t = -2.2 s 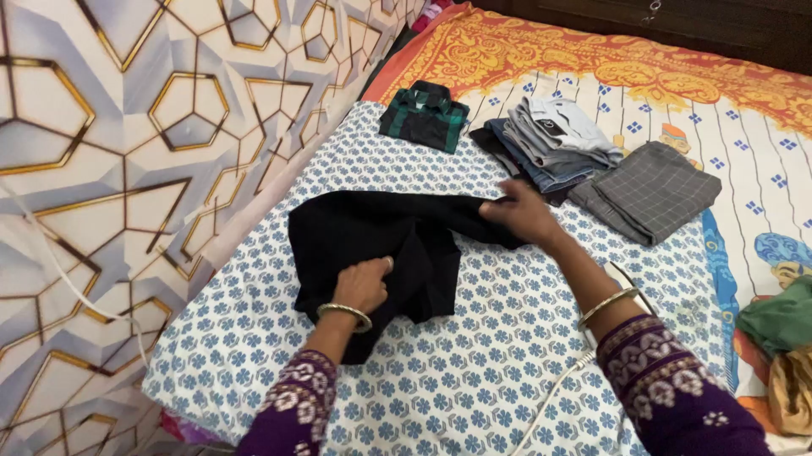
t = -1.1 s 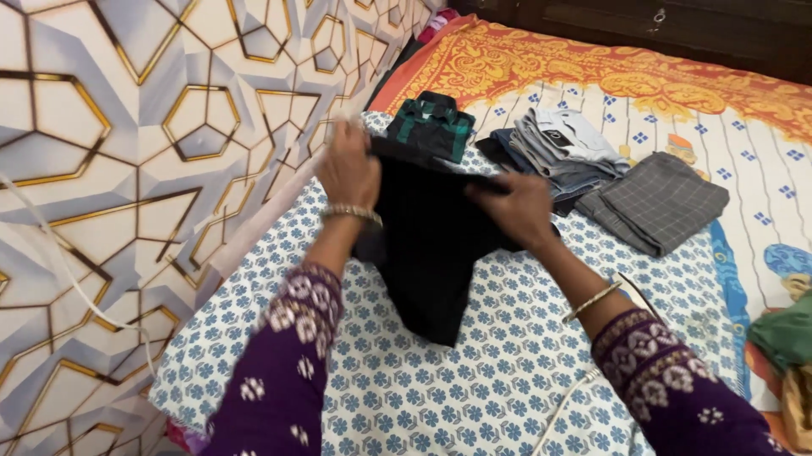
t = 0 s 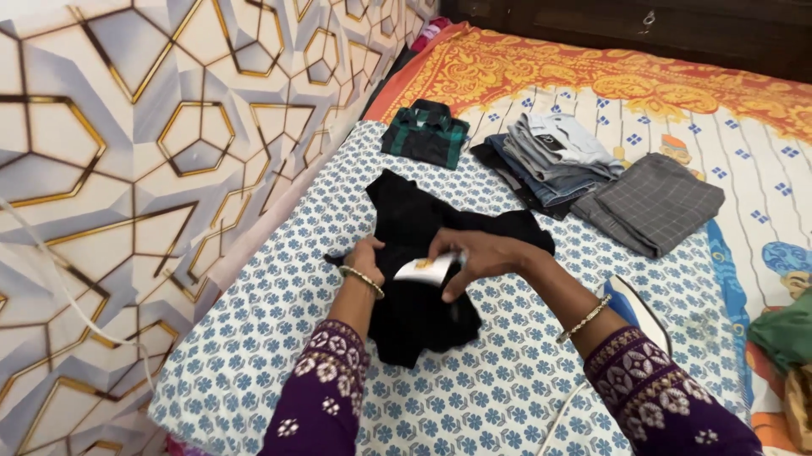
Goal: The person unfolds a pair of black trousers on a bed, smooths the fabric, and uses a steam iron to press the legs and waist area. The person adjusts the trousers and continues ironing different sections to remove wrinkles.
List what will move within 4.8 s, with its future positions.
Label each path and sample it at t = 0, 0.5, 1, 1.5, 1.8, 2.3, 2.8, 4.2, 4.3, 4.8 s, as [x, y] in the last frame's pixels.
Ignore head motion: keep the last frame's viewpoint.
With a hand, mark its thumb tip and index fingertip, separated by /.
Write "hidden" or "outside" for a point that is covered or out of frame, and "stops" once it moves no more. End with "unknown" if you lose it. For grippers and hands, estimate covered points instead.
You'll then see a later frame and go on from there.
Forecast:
black trousers: [421, 260] [435, 241] [460, 242] [460, 208] [464, 205] [460, 250] [496, 237] [485, 275] [483, 274] [460, 266]
left hand: [375, 231]/[381, 231] [424, 110]/[424, 99] [447, 266]/[395, 214] [362, 263]/[370, 290] [327, 132]/[342, 127] [480, 145]/[470, 138] [471, 137]/[454, 135] [517, 138]/[532, 155] [517, 135]/[535, 154] [402, 175]/[387, 190]
right hand: [451, 292]/[437, 262] [453, 206]/[474, 158] [508, 178]/[509, 187] [531, 140]/[509, 149] [580, 156]/[571, 169] [471, 172]/[472, 158] [553, 104]/[560, 85] [500, 184]/[478, 166] [503, 172]/[480, 154] [513, 167]/[519, 178]

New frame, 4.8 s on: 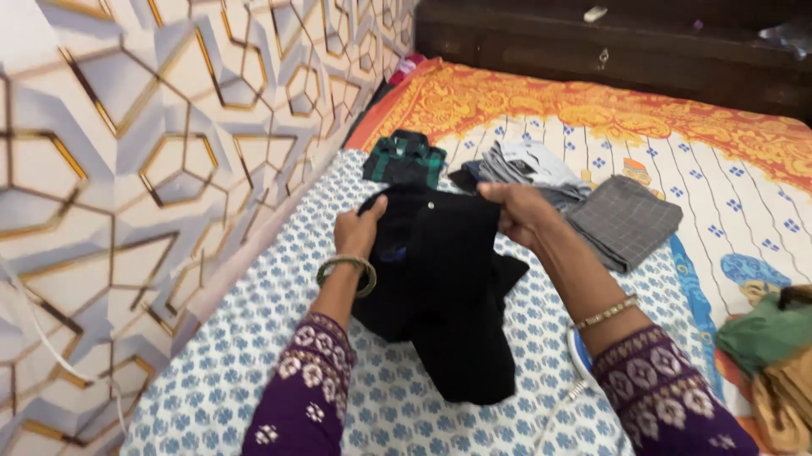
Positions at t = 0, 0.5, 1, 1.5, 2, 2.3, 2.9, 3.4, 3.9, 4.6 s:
black trousers: [444, 285] [449, 310] [439, 319] [443, 307] [444, 309] [463, 286] [470, 297] [461, 308] [465, 309] [455, 280]
left hand: [387, 201]/[373, 215] [422, 241]/[398, 223] [485, 241]/[424, 218] [436, 234]/[438, 242] [432, 221]/[441, 234] [392, 213]/[383, 231] [447, 248]/[409, 224] [467, 251]/[444, 219] [484, 254]/[466, 223] [419, 192]/[374, 211]
right hand: [489, 191]/[495, 200] [460, 221]/[453, 210] [448, 242]/[433, 250] [455, 228]/[429, 241] [450, 224]/[423, 243] [464, 210]/[448, 218] [463, 248]/[461, 245] [456, 235]/[441, 237] [467, 221]/[459, 221] [475, 185]/[471, 192]

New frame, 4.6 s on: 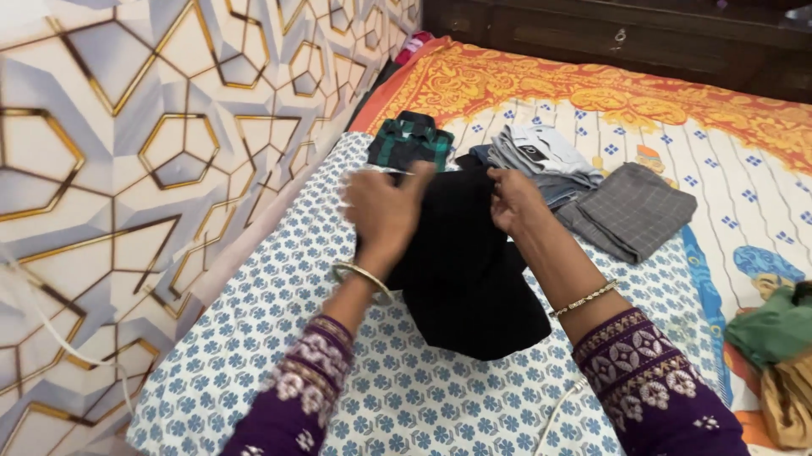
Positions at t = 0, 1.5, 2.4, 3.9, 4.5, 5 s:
black trousers: [463, 266] [447, 316] [466, 287] [455, 290] [458, 298] [468, 293]
left hand: [430, 175]/[383, 194] [448, 258]/[438, 261] [475, 228]/[439, 208] [397, 179]/[399, 181] [425, 185]/[435, 191] [480, 196]/[475, 193]
right hand: [488, 170]/[483, 177] [451, 235]/[451, 216] [496, 158]/[495, 168] [476, 243]/[475, 232] [457, 202]/[476, 196] [506, 169]/[491, 181]

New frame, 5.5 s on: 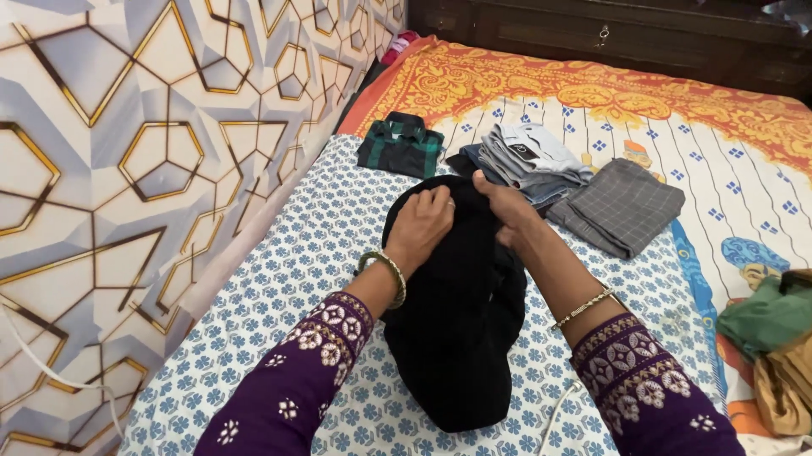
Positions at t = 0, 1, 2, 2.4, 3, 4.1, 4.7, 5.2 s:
black trousers: [454, 301] [447, 273] [454, 316] [450, 322] [458, 309] [465, 305] [442, 290] [452, 280]
left hand: [435, 211]/[436, 210] [406, 117]/[403, 124] [499, 229]/[488, 233] [489, 219]/[481, 224] [502, 247]/[492, 246] [480, 218]/[479, 229] [368, 193]/[369, 202] [474, 236]/[415, 184]
right hand: [474, 170]/[462, 186] [487, 200]/[492, 198] [484, 202]/[460, 204] [466, 217]/[455, 211] [475, 179]/[461, 184] [476, 235]/[464, 243] [462, 184]/[475, 181] [476, 82]/[474, 104]

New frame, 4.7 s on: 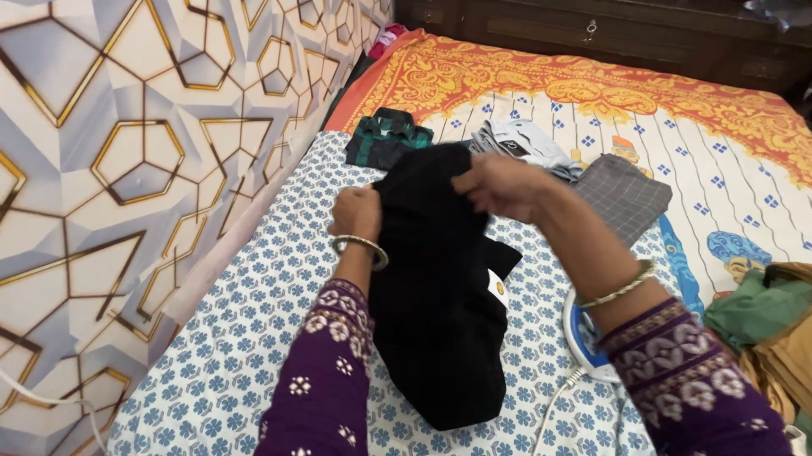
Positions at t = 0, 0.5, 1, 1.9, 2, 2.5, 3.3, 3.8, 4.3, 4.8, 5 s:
black trousers: [438, 289] [450, 280] [450, 269] [440, 303] [440, 304] [439, 311] [446, 304] [442, 309] [441, 305] [447, 315] [448, 305]
left hand: [362, 191]/[362, 200] [471, 234]/[410, 182] [381, 302]/[370, 287] [425, 197]/[405, 201] [436, 191]/[421, 204] [440, 202]/[423, 213] [417, 230]/[418, 224] [422, 221]/[421, 218] [406, 230]/[397, 235] [445, 206]/[424, 225] [425, 185]/[416, 207]
right hand: [457, 182]/[471, 179] [472, 78]/[470, 100] [557, 32]/[569, 79] [449, 212]/[477, 185] [444, 220]/[462, 190] [444, 216]/[438, 186] [466, 178]/[478, 180] [463, 200]/[451, 188] [465, 195]/[467, 183] [456, 203]/[480, 192] [432, 208]/[460, 228]

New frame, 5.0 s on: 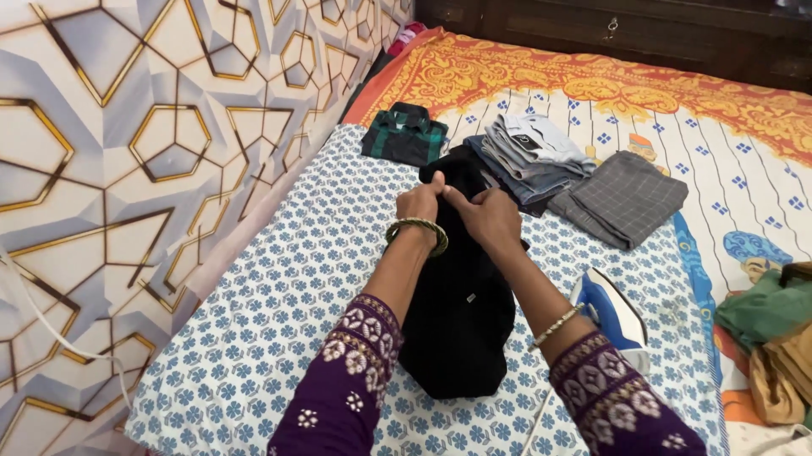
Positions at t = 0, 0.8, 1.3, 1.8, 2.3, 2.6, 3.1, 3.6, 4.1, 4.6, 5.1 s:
black trousers: [457, 289] [450, 288] [453, 289] [452, 288] [453, 296] [459, 301] [458, 299] [463, 301] [463, 320] [444, 289] [474, 309]
left hand: [440, 173]/[430, 195] [428, 183]/[430, 198] [456, 218]/[432, 221] [442, 189]/[421, 210] [461, 185]/[446, 200] [491, 196]/[472, 202] [492, 185]/[477, 183] [483, 202]/[469, 202] [511, 238]/[500, 234] [546, 241]/[535, 238] [530, 214]/[519, 216]
right hand: [445, 195]/[471, 216] [468, 192]/[479, 186] [518, 172]/[509, 176] [479, 185]/[488, 176] [467, 198]/[459, 210] [481, 191]/[468, 194] [469, 199]/[460, 206] [471, 236]/[484, 235] [483, 260]/[488, 258] [507, 210]/[503, 217] [501, 209]/[490, 215]

